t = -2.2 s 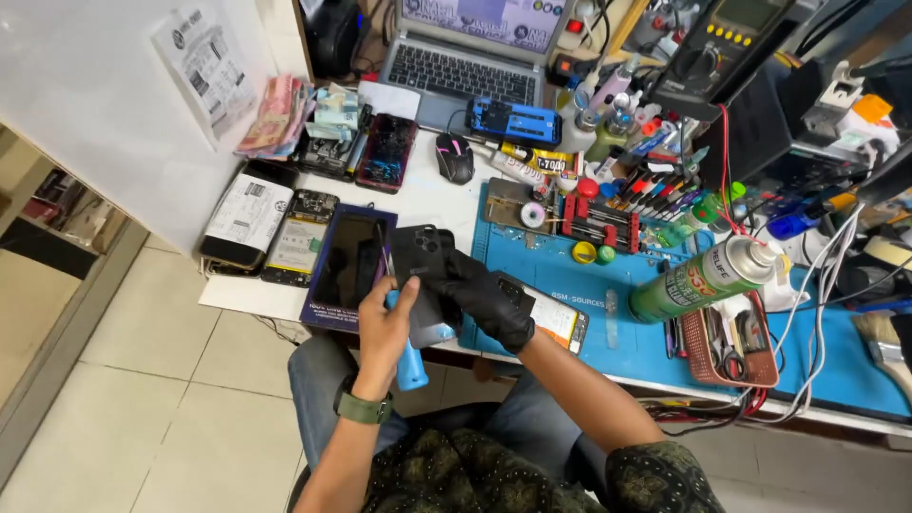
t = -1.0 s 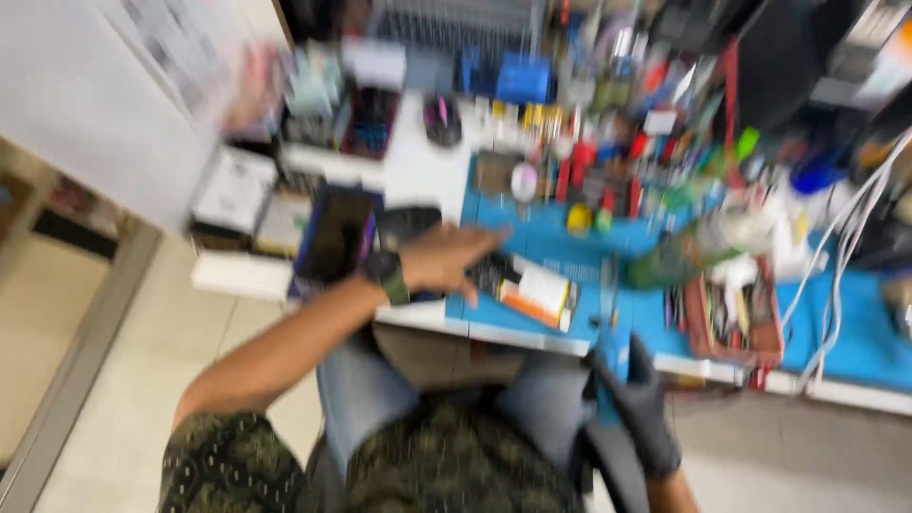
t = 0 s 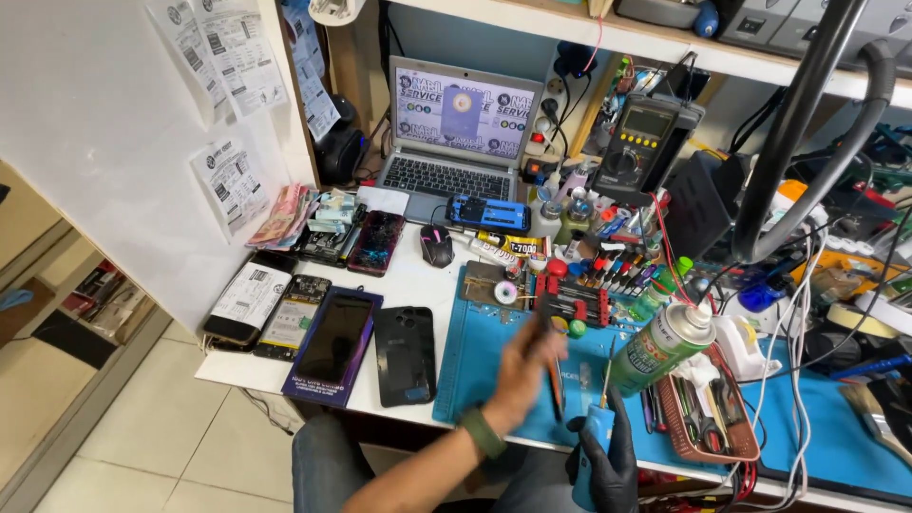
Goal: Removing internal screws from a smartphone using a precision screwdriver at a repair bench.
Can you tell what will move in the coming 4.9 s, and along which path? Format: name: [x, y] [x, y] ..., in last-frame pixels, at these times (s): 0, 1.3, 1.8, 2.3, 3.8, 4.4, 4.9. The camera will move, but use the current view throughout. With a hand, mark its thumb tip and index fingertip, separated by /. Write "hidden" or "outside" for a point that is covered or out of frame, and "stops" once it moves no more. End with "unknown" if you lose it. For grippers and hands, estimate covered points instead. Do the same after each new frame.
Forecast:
blue electric screwdriver tool: [594, 445] [532, 455] [533, 465] [535, 463] [527, 465] [528, 458] [540, 468]
opened smartphone with orange-striped battery: [553, 368] [446, 322] [434, 316] [440, 323] [431, 339] [428, 343] [440, 348]
left hand: [556, 337]/[563, 331] [409, 328]/[465, 298] [395, 330]/[449, 298] [400, 340]/[457, 311] [389, 353]/[447, 323] [387, 353]/[452, 332] [402, 354]/[470, 343]
right hand: [587, 425]/[614, 387] [523, 470]/[527, 408] [523, 481]/[524, 417] [523, 478]/[524, 414] [516, 482]/[516, 418] [518, 474]/[514, 412] [532, 490]/[526, 424]

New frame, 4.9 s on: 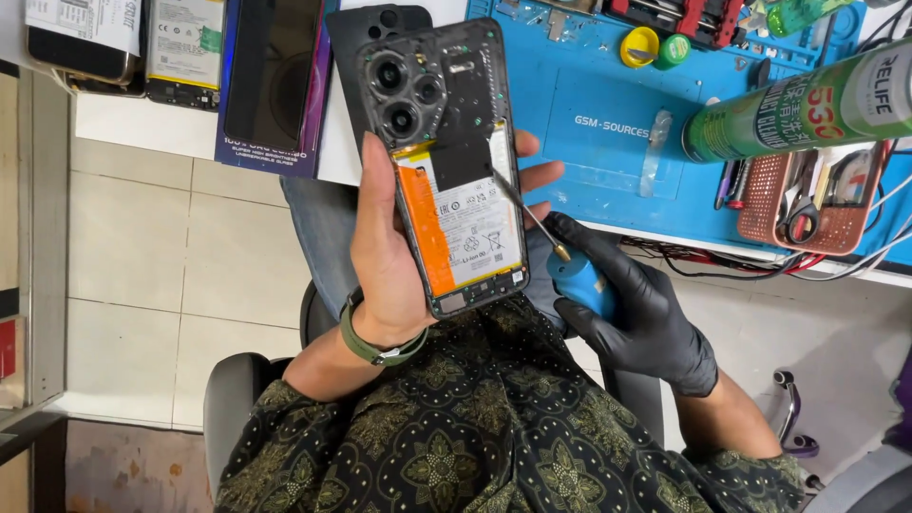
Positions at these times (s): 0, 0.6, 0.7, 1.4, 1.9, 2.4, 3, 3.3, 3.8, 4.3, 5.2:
blue electric screwdriver tool: [580, 284] [579, 278] [575, 278] [569, 288] [571, 288] [572, 279] [583, 256] [596, 237] [591, 251] [573, 273] [548, 307]
opened smartphone with orange-striped battery: [443, 168] [438, 172] [432, 170] [423, 183] [428, 189] [439, 199] [463, 223] [477, 236] [464, 229] [472, 239] [475, 248]
left hand: [370, 149]/[504, 122] [365, 167]/[496, 126] [358, 168]/[494, 129] [345, 176]/[473, 131] [357, 185]/[479, 138] [369, 199]/[484, 150] [399, 208]/[499, 147] [417, 223]/[519, 168] [401, 218]/[508, 169] [423, 255]/[501, 179] [432, 284]/[467, 237]
right hand: [562, 303]/[571, 229] [560, 298]/[568, 224] [554, 298]/[564, 224] [554, 307]/[559, 235] [557, 309]/[560, 237] [556, 297]/[565, 222] [568, 276]/[579, 198] [580, 257]/[593, 177] [577, 275]/[582, 194] [553, 295]/[578, 210] [533, 316]/[557, 251]

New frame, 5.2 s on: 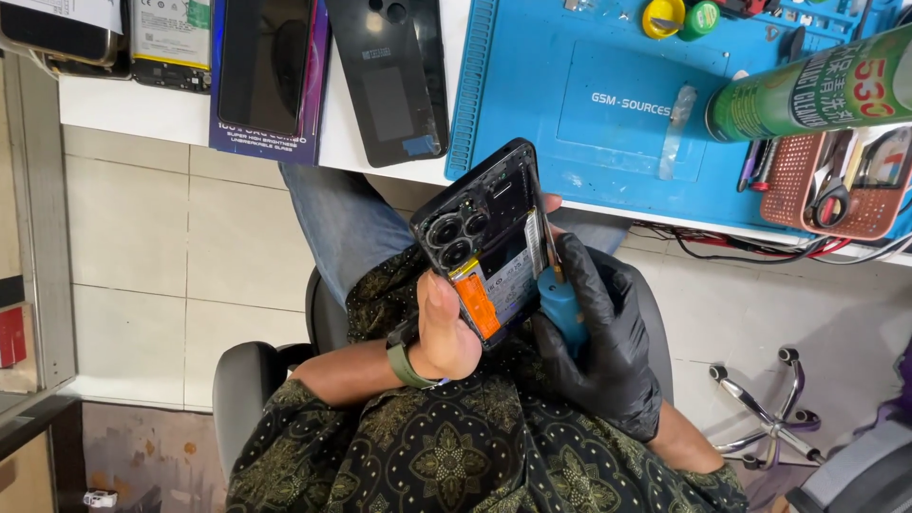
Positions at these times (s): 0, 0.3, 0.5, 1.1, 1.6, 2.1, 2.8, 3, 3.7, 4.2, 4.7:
blue electric screwdriver tool: [561, 305] [558, 303] [557, 303] [579, 305] [576, 295] [580, 291] [631, 308] [635, 308] [630, 312] [633, 309] [640, 304]
opened smartphone with orange-striped battery: [484, 242] [479, 242] [478, 244] [477, 254] [483, 251] [481, 250] [476, 288] [474, 299] [463, 313] stops
left hand: [440, 281]/[476, 231] [435, 283]/[462, 238] [436, 287]/[477, 230] [419, 265]/[521, 198] [428, 261]/[520, 212] [424, 259]/[521, 214] [429, 251]/[531, 278] [428, 261]/[527, 294] [427, 262]/[515, 295] [430, 261]/[515, 287] [431, 258]/[516, 297]
right hand: [545, 313]/[572, 246] [542, 315]/[570, 252] [543, 318]/[571, 254] [561, 328]/[598, 250] [562, 315]/[586, 243] [563, 311]/[590, 240] [615, 325]/[608, 249] [621, 329]/[610, 250] [618, 334]/[600, 263] [622, 332]/[599, 258] [629, 327]/[601, 257]

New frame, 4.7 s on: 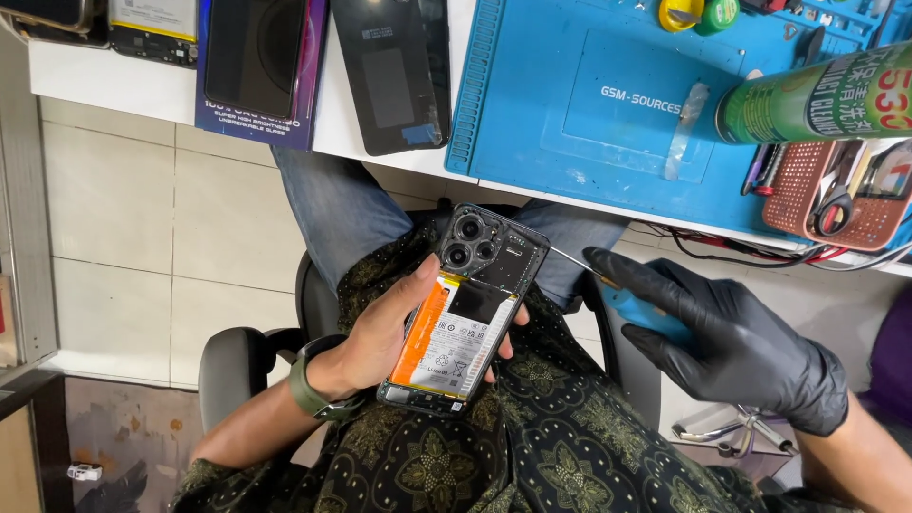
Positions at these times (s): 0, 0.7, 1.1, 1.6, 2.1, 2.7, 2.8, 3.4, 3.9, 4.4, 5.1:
blue electric screwdriver tool: [644, 312] [631, 295] [635, 303] [620, 293] [638, 310] [625, 330] [627, 315] [629, 307] [639, 310] [628, 294] [641, 171]
opened smartphone with orange-striped battery: [465, 309] [472, 312] [456, 310] [468, 308] [456, 306] [452, 308] [453, 308] [457, 311] [452, 308] [444, 305] [415, 238]
left hand: [432, 258]/[518, 301] [448, 260]/[527, 308] [429, 258]/[511, 285] [447, 256]/[526, 303] [431, 257]/[513, 294] [425, 260]/[507, 304] [428, 262]/[508, 305] [431, 264]/[510, 306] [426, 262]/[504, 286] [413, 256]/[493, 274] [359, 259]/[445, 186]
right hand: [631, 334]/[608, 263] [621, 319]/[599, 248] [627, 326]/[600, 254] [608, 319]/[591, 241] [629, 336]/[604, 262] [616, 353]/[595, 282] [622, 347]/[606, 274] [619, 331]/[595, 259] [631, 336]/[609, 264] [618, 317]/[588, 248] [623, 191]/[650, 124]

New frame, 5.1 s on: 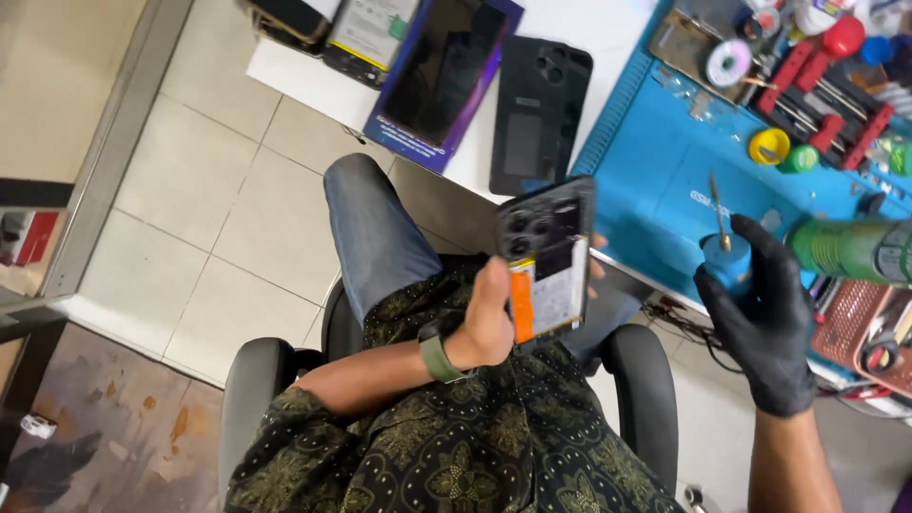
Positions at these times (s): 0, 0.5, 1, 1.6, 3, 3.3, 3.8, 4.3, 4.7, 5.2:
blue electric screwdriver tool: [728, 264] [721, 318] [719, 328] [711, 311] [665, 355] [669, 354] [669, 359] [671, 364] [685, 352] [671, 325]
opened smartphone with orange-striped battery: [546, 262] [552, 318] [541, 336] [562, 328] [526, 227] [538, 231] [538, 236] [535, 232] [540, 238] [540, 245]
left hand: [501, 266]/[577, 228] [544, 269]/[605, 326] [543, 275]/[592, 344] [469, 204]/[593, 277] [531, 197]/[542, 141] [543, 201]/[557, 147] [548, 199]/[572, 151] [549, 198]/[576, 153] [555, 201]/[585, 156] [554, 207]/[583, 172]
right hand: [706, 277]/[745, 227] [704, 350]/[706, 265] [699, 350]/[698, 266] [659, 312]/[670, 248] [652, 382]/[662, 303] [657, 379]/[666, 298] [663, 390]/[661, 308] [668, 397]/[662, 313] [676, 379]/[683, 304] [664, 352]/[677, 278]

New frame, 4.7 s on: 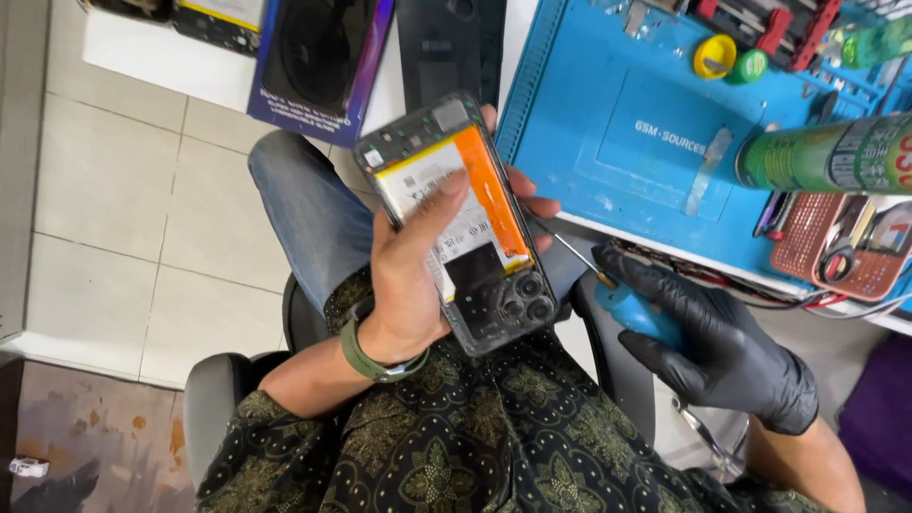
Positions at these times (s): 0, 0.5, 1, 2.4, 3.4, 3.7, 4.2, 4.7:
blue electric screwdriver tool: [637, 312] [621, 285] [559, 242] [579, 302] [586, 292] [583, 290] [597, 274] [573, 315]
opened smartphone with orange-striped battery: [456, 224] [463, 228] [466, 249] [457, 233] [463, 236] [465, 240] [454, 246] [443, 230]
left hand: [461, 181]/[494, 116] [466, 184]/[500, 134] [467, 204]/[533, 150] [479, 214]/[476, 166] [483, 222]/[480, 177] [485, 224]/[486, 185] [480, 235]/[472, 193] [467, 222]/[442, 164]
right hand: [633, 340]/[629, 263] [618, 313]/[620, 235] [548, 269]/[552, 190] [573, 334]/[575, 268] [572, 319]/[567, 240] [569, 317]/[565, 238] [578, 304]/[610, 225] [566, 344]/[576, 268]

